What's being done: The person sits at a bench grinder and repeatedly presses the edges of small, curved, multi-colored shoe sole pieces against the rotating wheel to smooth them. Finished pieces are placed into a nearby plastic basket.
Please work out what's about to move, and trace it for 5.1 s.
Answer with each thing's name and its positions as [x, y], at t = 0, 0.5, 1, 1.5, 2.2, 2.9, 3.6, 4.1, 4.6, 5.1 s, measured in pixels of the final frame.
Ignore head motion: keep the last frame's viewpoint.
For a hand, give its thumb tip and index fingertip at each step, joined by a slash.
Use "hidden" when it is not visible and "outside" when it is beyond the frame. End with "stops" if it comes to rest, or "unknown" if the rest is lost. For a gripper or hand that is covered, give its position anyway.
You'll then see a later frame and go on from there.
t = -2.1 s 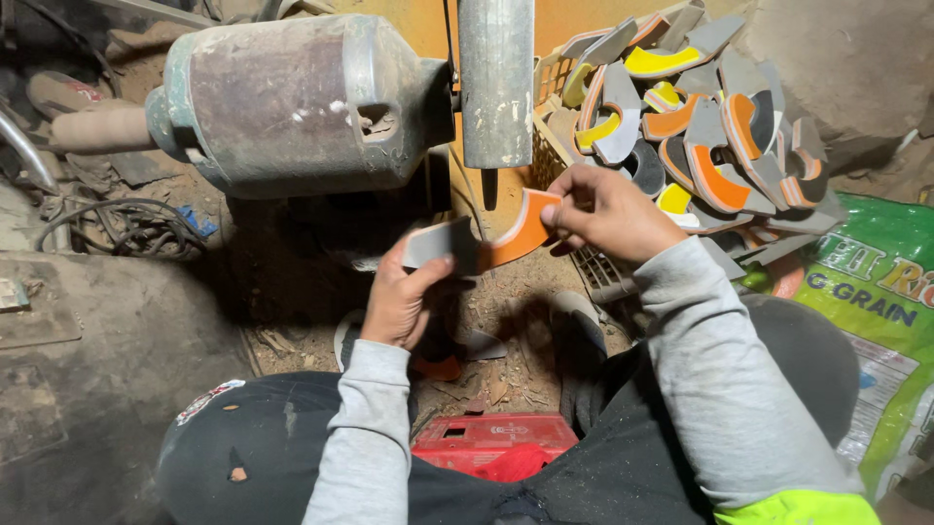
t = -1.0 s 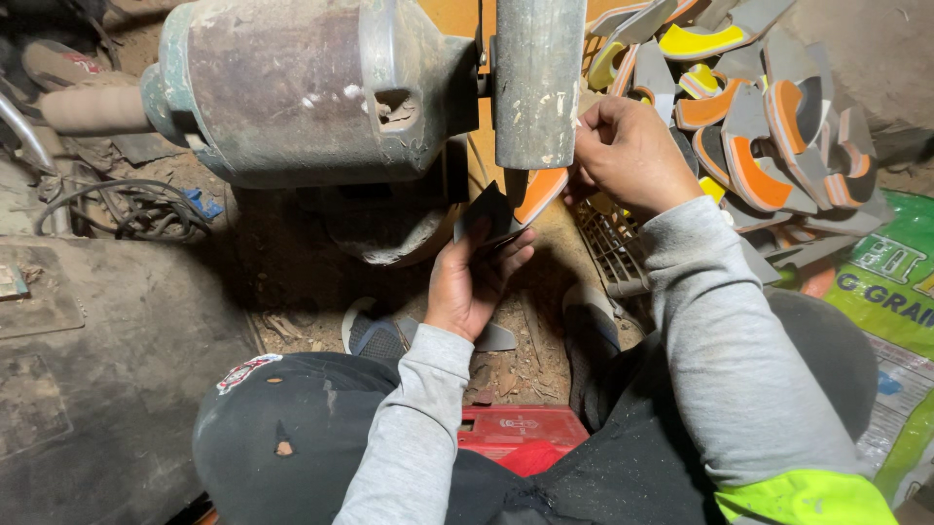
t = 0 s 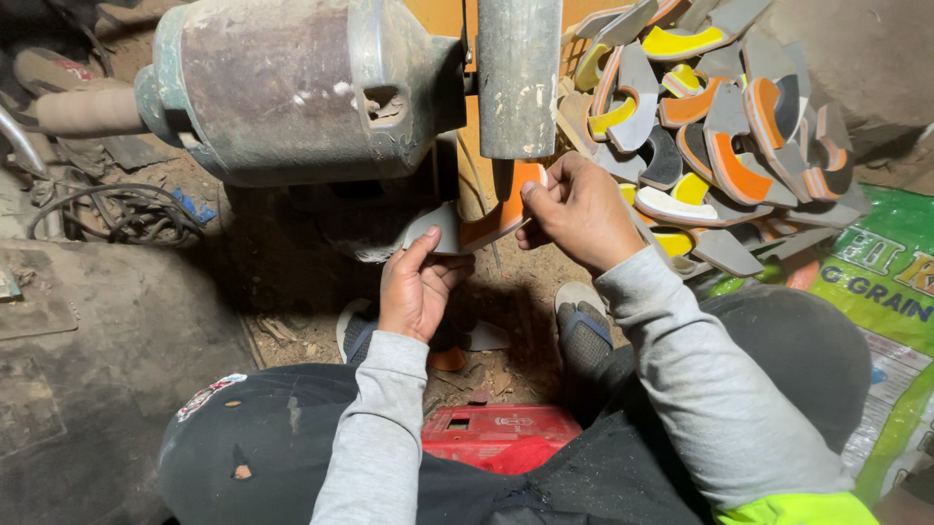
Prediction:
orange and gray curved sole piece: [479, 230] [469, 248] [441, 284] [456, 293] [558, 328] [580, 344] [558, 341] outside hidden hidden
left hand: [430, 232]/[441, 225] [408, 226]/[416, 231] [409, 238]/[419, 214] [409, 285]/[405, 264] [479, 325]/[510, 322] [527, 326]/[511, 371] [470, 292]/[499, 340] [524, 358]/[502, 354] [501, 345]/[483, 329] [507, 332]/[496, 311]
right hand: [528, 184]/[544, 194] [520, 242]/[537, 249] [507, 331]/[500, 313] [550, 315]/[545, 294] [622, 299]/[620, 289] [637, 335]/[618, 304] [586, 312]/[567, 343] outside [885, 248]/[876, 236] [516, 348]/[521, 322]

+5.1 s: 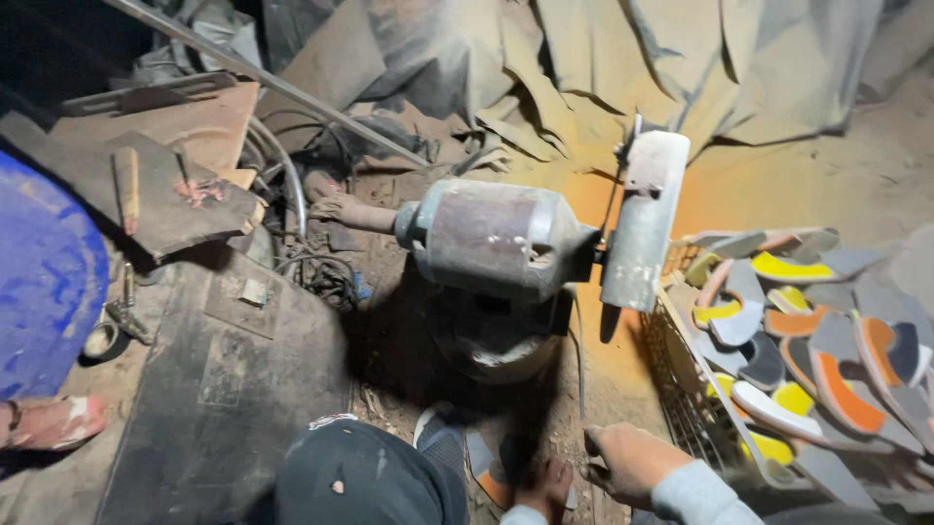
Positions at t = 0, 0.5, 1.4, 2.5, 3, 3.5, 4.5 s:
black and gray curved sole piece: hidden hidden [668, 382] [658, 381] [652, 386] stops
left hand: [581, 457]/[575, 436] [562, 493]/[554, 483] [699, 483]/[673, 423] [685, 418]/[687, 435] [687, 429]/[693, 438] [680, 402]/[687, 414] [686, 407]/[695, 421]
right hand: [587, 469]/[597, 449] [578, 450]/[598, 439] [679, 344]/[674, 354] [648, 323]/[653, 320] [647, 326]/[659, 329] [646, 308]/[656, 301] [642, 309]/[648, 306]

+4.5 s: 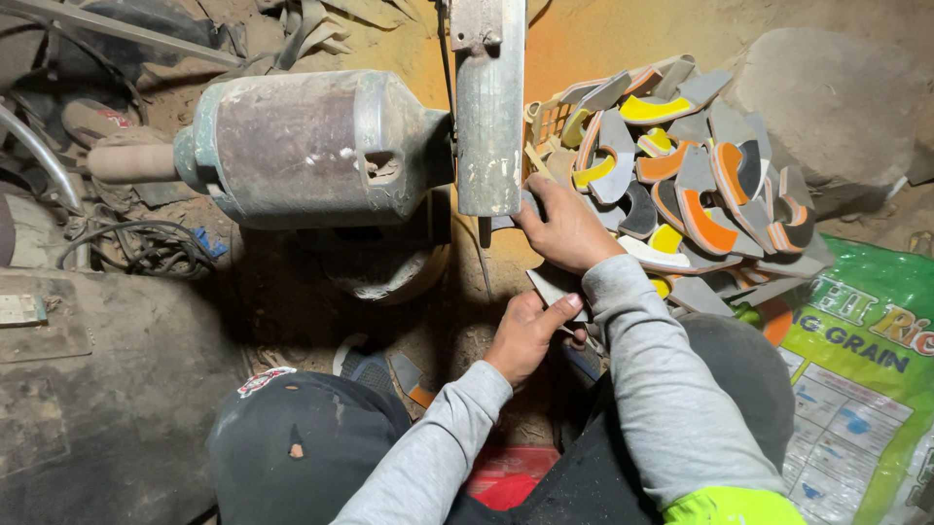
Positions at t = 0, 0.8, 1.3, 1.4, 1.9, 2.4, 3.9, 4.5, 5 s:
black and gray curved sole piece: [543, 260] [539, 262] [531, 272] [534, 273] [549, 277] [534, 285] [524, 261] [523, 271] [517, 264]
left hand: [576, 298]/[586, 307] [575, 303]/[583, 308] [534, 327]/[526, 319] [529, 327]/[521, 310] [524, 319]/[512, 291] [567, 327]/[562, 309] [564, 319]/[573, 296] [539, 309]/[555, 295] [517, 287]/[527, 287]
right hand: [515, 203]/[521, 195] [518, 209]/[526, 200] [547, 246]/[538, 219] [552, 247]/[539, 220] [548, 259]/[557, 242] [527, 293]/[524, 247] [518, 239]/[518, 207] [511, 233]/[518, 203] [508, 215]/[510, 195]

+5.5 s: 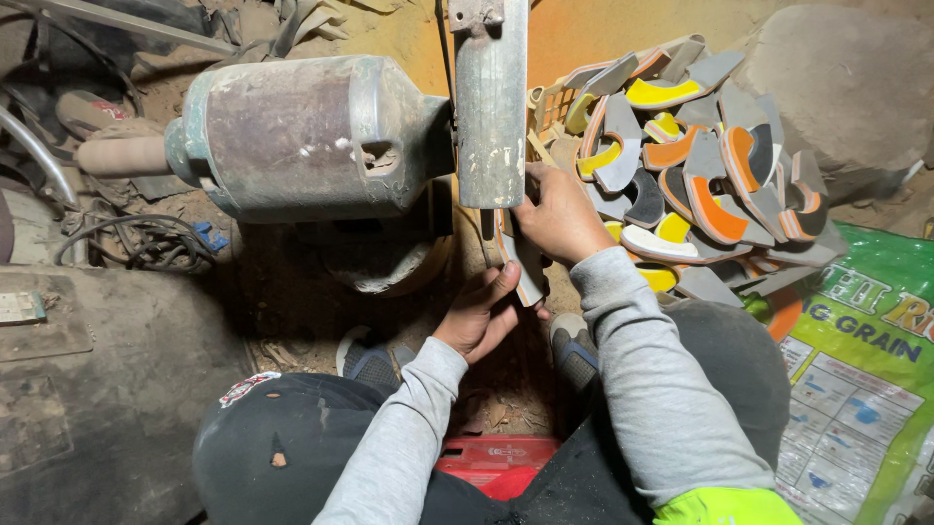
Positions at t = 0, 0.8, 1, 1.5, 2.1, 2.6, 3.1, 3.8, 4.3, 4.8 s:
black and gray curved sole piece: [515, 251] [515, 255] [518, 258] [564, 279] [555, 258] [515, 229] [518, 251] [517, 241] [542, 270] [529, 253]
left hand: [510, 265]/[531, 277] [510, 271]/[527, 287] [527, 287]/[538, 294] [593, 333]/[559, 309] [601, 305]/[576, 284] [606, 288]/[592, 265] [539, 285]/[552, 282] [510, 241]/[532, 245] [588, 328]/[585, 305] [596, 331]/[605, 305]
right hand: [507, 190]/[513, 173] [509, 199]/[513, 179] [513, 217]/[513, 189] [575, 260]/[548, 248] [546, 238]/[538, 229] [517, 230]/[516, 213] [514, 216]/[507, 192] [502, 191]/[507, 171] [549, 246]/[544, 225] [531, 255]/[553, 227]

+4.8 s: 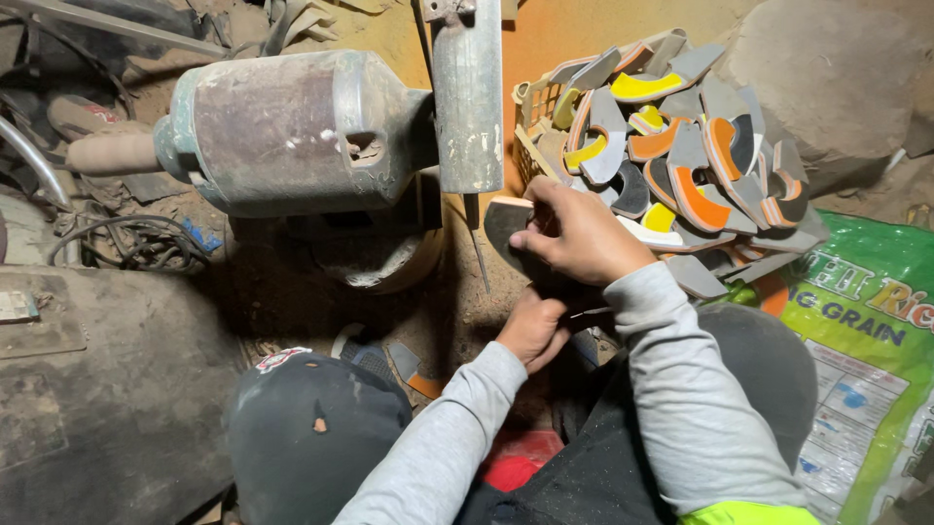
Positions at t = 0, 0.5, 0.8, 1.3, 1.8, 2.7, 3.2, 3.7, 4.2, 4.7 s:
black and gray curved sole piece: [514, 241] [500, 219] [496, 215] [501, 224] [502, 230] [500, 229] [499, 233] [516, 267] [497, 264] [511, 254]
left hand: [581, 317]/[589, 291] [588, 272]/[597, 252] [586, 265]/[598, 246] [566, 290]/[577, 266] [541, 285]/[547, 256] [501, 263]/[507, 250] [505, 272]/[510, 248] [509, 318]/[501, 308] [447, 306]/[439, 286] [531, 307]/[516, 283]
right hand: [513, 241]/[535, 213] [509, 230]/[513, 195] [509, 224]/[508, 189] [502, 213]/[509, 174] [498, 200]/[519, 171] [495, 161]/[522, 156] [494, 172]/[520, 161] [547, 267]/[540, 247] [547, 282]/[545, 263] [542, 233]/[532, 220]

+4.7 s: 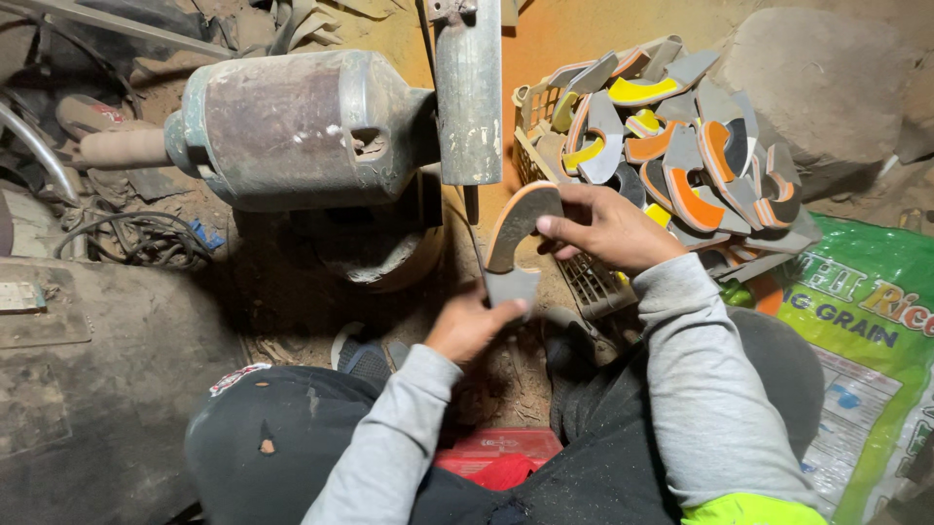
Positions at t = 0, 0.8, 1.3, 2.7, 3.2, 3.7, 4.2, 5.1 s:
black and gray curved sole piece: [509, 248] [501, 230] [499, 212] [501, 262] [517, 262] [518, 264] [525, 287] [532, 243]
left hand: [528, 300]/[514, 277] [529, 260]/[540, 264] [517, 230]/[524, 229] [460, 300]/[450, 297] [525, 308]/[513, 290] [540, 299]/[534, 277] [529, 297]/[548, 289] [557, 274]/[574, 283]
right hand: [539, 226]/[530, 214] [497, 176]/[505, 160] [498, 149]/[510, 141] [551, 281]/[557, 269] [543, 261]/[535, 243] [534, 264]/[551, 239] [530, 244]/[521, 238] [506, 187]/[519, 200]

